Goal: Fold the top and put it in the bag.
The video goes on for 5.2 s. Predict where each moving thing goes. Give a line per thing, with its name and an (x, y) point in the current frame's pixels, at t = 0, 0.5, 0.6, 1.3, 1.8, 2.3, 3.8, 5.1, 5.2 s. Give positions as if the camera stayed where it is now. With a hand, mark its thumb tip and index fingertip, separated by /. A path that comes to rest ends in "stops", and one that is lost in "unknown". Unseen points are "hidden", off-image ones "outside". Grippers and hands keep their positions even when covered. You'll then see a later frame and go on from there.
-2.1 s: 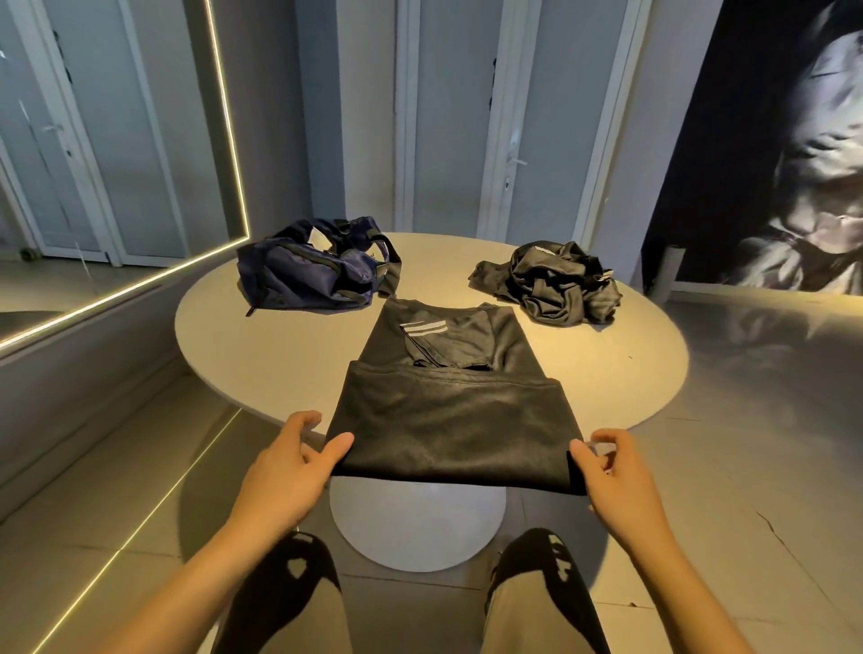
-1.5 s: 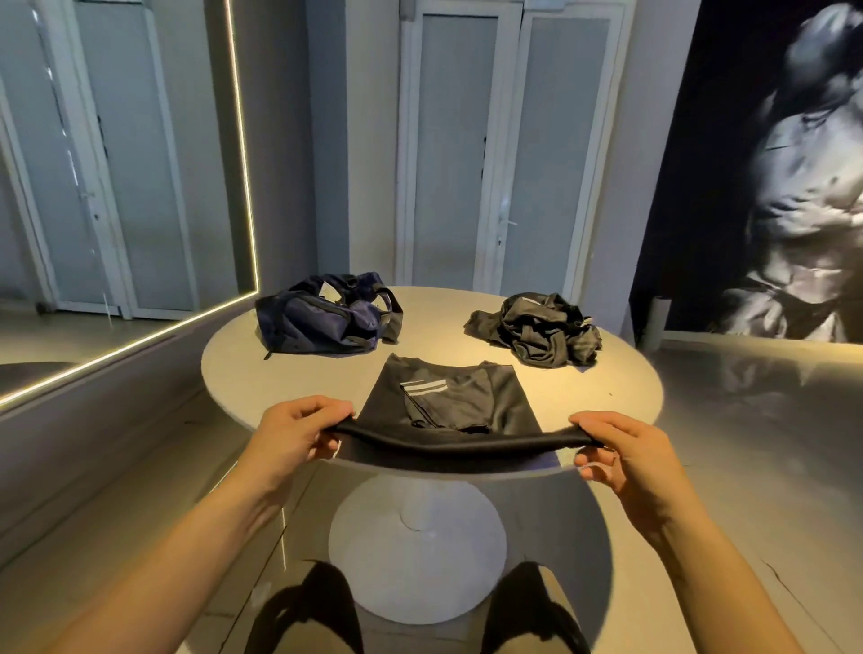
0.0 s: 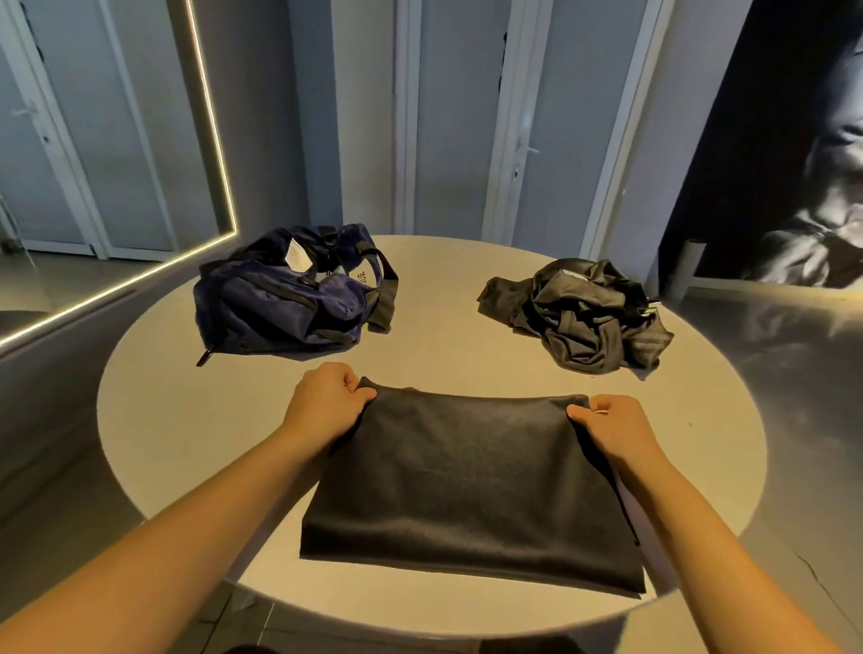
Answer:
black top with SPORTS print: (469, 485) (475, 486) (476, 486) (488, 483) (485, 475) (464, 476) (426, 477) (441, 456) (442, 453)
left hand: (373, 385)/(356, 397) (384, 395)/(381, 389) (384, 395)/(375, 397) (424, 385)/(411, 362) (450, 429)/(428, 387) (398, 424)/(398, 391) (362, 576)/(358, 506) (380, 408)/(389, 399) (376, 404)/(382, 398)
right hand: (570, 408)/(595, 423) (573, 408)/(596, 422) (573, 405)/(591, 422) (571, 394)/(589, 414) (553, 380)/(561, 379) (531, 435)/(530, 401) (479, 517)/(473, 534) (524, 402)/(520, 441) (510, 410)/(506, 439)

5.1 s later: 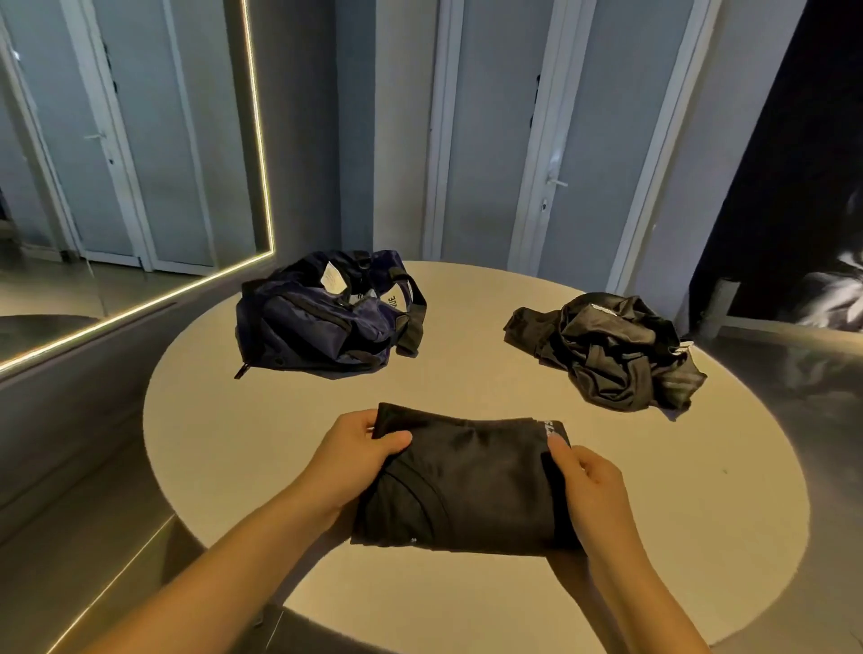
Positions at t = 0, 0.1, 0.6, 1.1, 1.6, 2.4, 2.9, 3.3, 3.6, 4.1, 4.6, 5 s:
black top with SPORTS print: (465, 483) (466, 479) (469, 481) (468, 480) (489, 490) (460, 517) (452, 530) (448, 515) (486, 522) (493, 506) (465, 348) (468, 438)
left hand: (408, 430)/(417, 422) (403, 426)/(410, 420) (412, 412)/(396, 432) (402, 410)/(381, 410) (480, 452)/(470, 423) (433, 456)/(407, 419) (434, 473)/(392, 452) (452, 427)/(440, 420) (504, 412)/(502, 379) (428, 391)/(440, 422) (430, 258)/(439, 282) (423, 389)/(442, 391)
right hand: (551, 434)/(545, 474) (536, 441)/(531, 470) (554, 457)/(553, 470) (563, 454)/(552, 473) (569, 460)/(567, 461) (502, 491)/(506, 456) (504, 512)/(504, 472) (493, 506)/(504, 466) (494, 468)/(497, 384) (484, 404)/(480, 408) (503, 274)/(489, 285) (511, 434)/(492, 404)

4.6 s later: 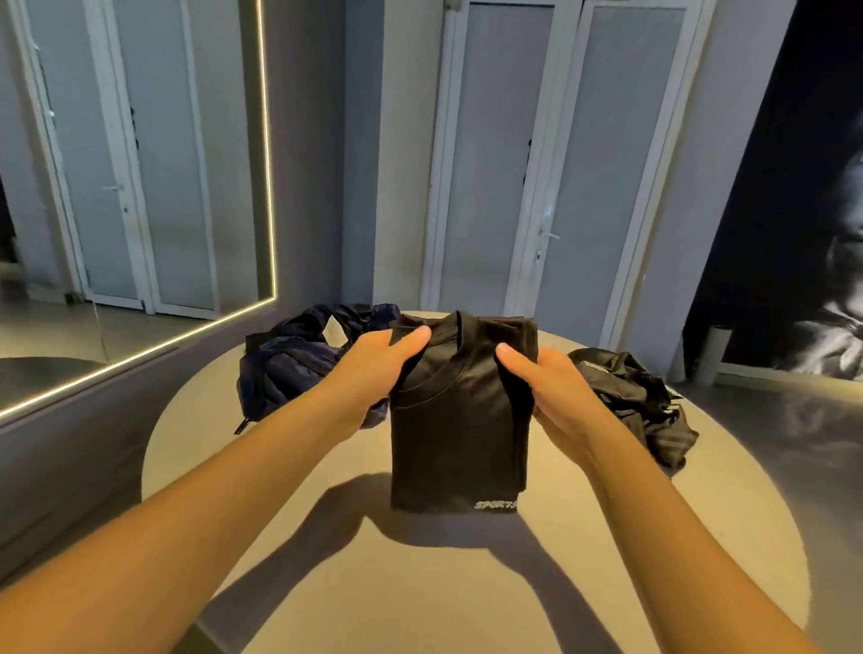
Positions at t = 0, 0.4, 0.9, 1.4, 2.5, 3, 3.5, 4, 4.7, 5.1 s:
black top with SPORTS print: (461, 411) (465, 503) (436, 562) (434, 548) (425, 542) (442, 514) (455, 538) (460, 545) (463, 547) (459, 438)
navy duffel bag: (307, 357) (307, 357) (307, 357) (307, 357) (307, 357) (307, 357) (307, 357) (307, 357) (327, 397) (303, 491)
left hand: (429, 326)/(437, 347) (421, 454)/(440, 456) (388, 504)/(402, 523) (396, 482)/(392, 466) (393, 483)/(358, 466) (448, 519)/(424, 487) (452, 549)/(436, 488) (395, 427)/(381, 394) (344, 465)/(344, 437) (338, 583)/(354, 546)
right hand: (497, 342)/(484, 351) (506, 499)/(488, 468) (478, 544)/(461, 524) (484, 508)/(485, 542) (468, 513)/(471, 531) (468, 517)/(475, 546) (468, 525)/(503, 461) (474, 513)/(504, 459) (477, 514)/(497, 470) (474, 413)/(499, 381)

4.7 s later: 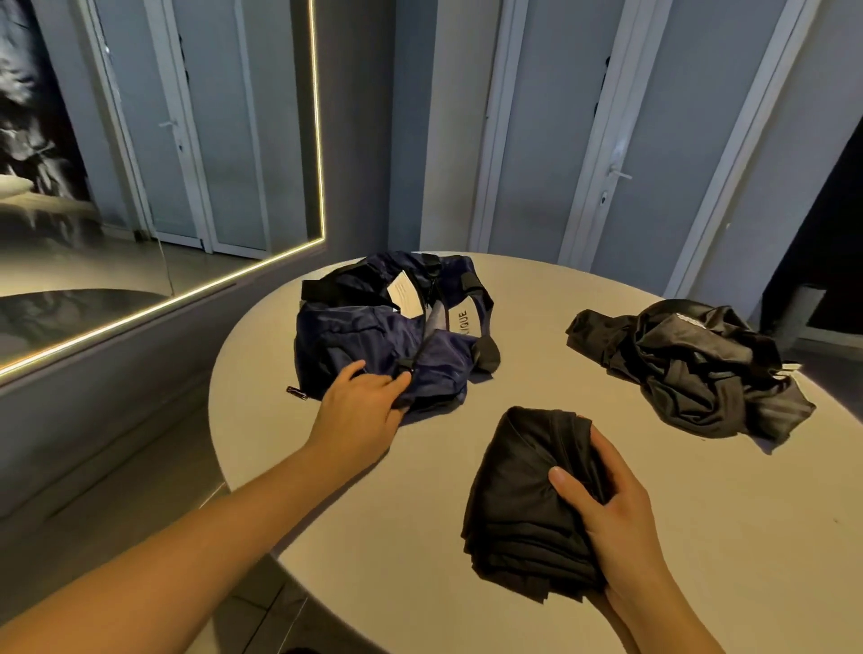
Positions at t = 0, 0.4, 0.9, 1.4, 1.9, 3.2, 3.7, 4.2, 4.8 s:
black top with SPORTS print: (533, 499) (536, 386) (544, 471) (533, 439) (459, 351) (416, 329) (415, 344) hidden hidden
navy duffel bag: (388, 333) (379, 423) (413, 482) (430, 435) (416, 413) (399, 385) (399, 394) (398, 405) (401, 419)
left hand: (402, 405)/(402, 376) (407, 524)/(419, 487) (482, 379)/(460, 387) (421, 324)/(413, 345) (405, 316)/(406, 343) (385, 293)/(391, 307) (399, 307)/(402, 305) (428, 342)/(431, 316) (431, 377)/(408, 375)
right hand: (551, 467)/(573, 423) (558, 359)/(586, 325) (539, 441)/(549, 397) (531, 385)/(553, 345) (477, 330)/(496, 301) (429, 322)/(443, 313) (415, 351)/(426, 332) (452, 370)/(431, 353) (450, 381)/(443, 383)

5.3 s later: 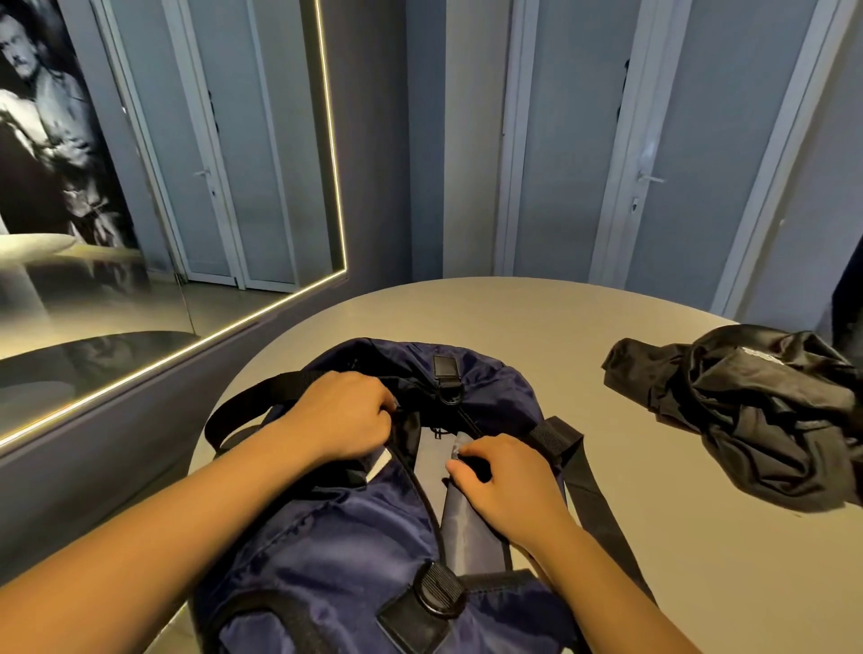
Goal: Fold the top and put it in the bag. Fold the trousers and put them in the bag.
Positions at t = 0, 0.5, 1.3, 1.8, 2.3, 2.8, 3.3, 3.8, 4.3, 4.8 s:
navy duffel bag: (398, 506) (398, 506) (375, 522) (357, 485) (365, 393) (368, 393) (386, 368) (373, 367) stops
black sports garment with white logo: (748, 407) (748, 407) (748, 407) (748, 407) (748, 407) (748, 407) (748, 407) (732, 388) (648, 408) (597, 495)
left hand: (384, 409)/(395, 409) (413, 449)/(428, 430) (365, 461)/(371, 439) (322, 502)/(343, 444) (354, 399)/(351, 379) (456, 451)/(413, 386) (460, 429)/(423, 394) (441, 422)/(412, 394) (420, 410)/(409, 397) (436, 419)/(416, 407)
right hand: (450, 455)/(453, 447) (453, 467)/(441, 469) (543, 425)/(550, 450) (525, 438)/(529, 450) (468, 412)/(464, 404) (622, 435)/(629, 409) (718, 399)/(770, 343) (717, 311)/(694, 316) (734, 272)/(712, 268) (662, 523)/(663, 506)

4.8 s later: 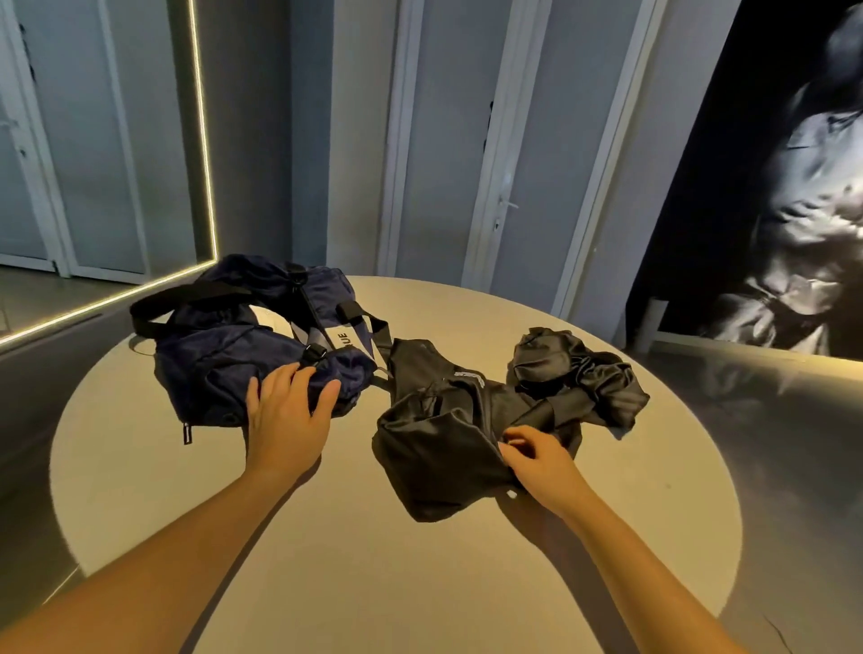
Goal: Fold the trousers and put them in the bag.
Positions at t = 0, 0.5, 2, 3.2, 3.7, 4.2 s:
black sports garment with white logo: (456, 434) (484, 449) (434, 479) (430, 486) (424, 486) (408, 512)
left hand: (331, 382)/(312, 378) (449, 468)/(444, 443) (394, 513)/(408, 468) (329, 524)/(309, 499) (254, 472)/(260, 474) (79, 553)/(70, 540)
right hand: (496, 443)/(498, 435) (501, 482)/(496, 496) (501, 481)/(510, 508) (374, 556)/(385, 552) (445, 542)/(449, 546) (418, 586)/(427, 595)

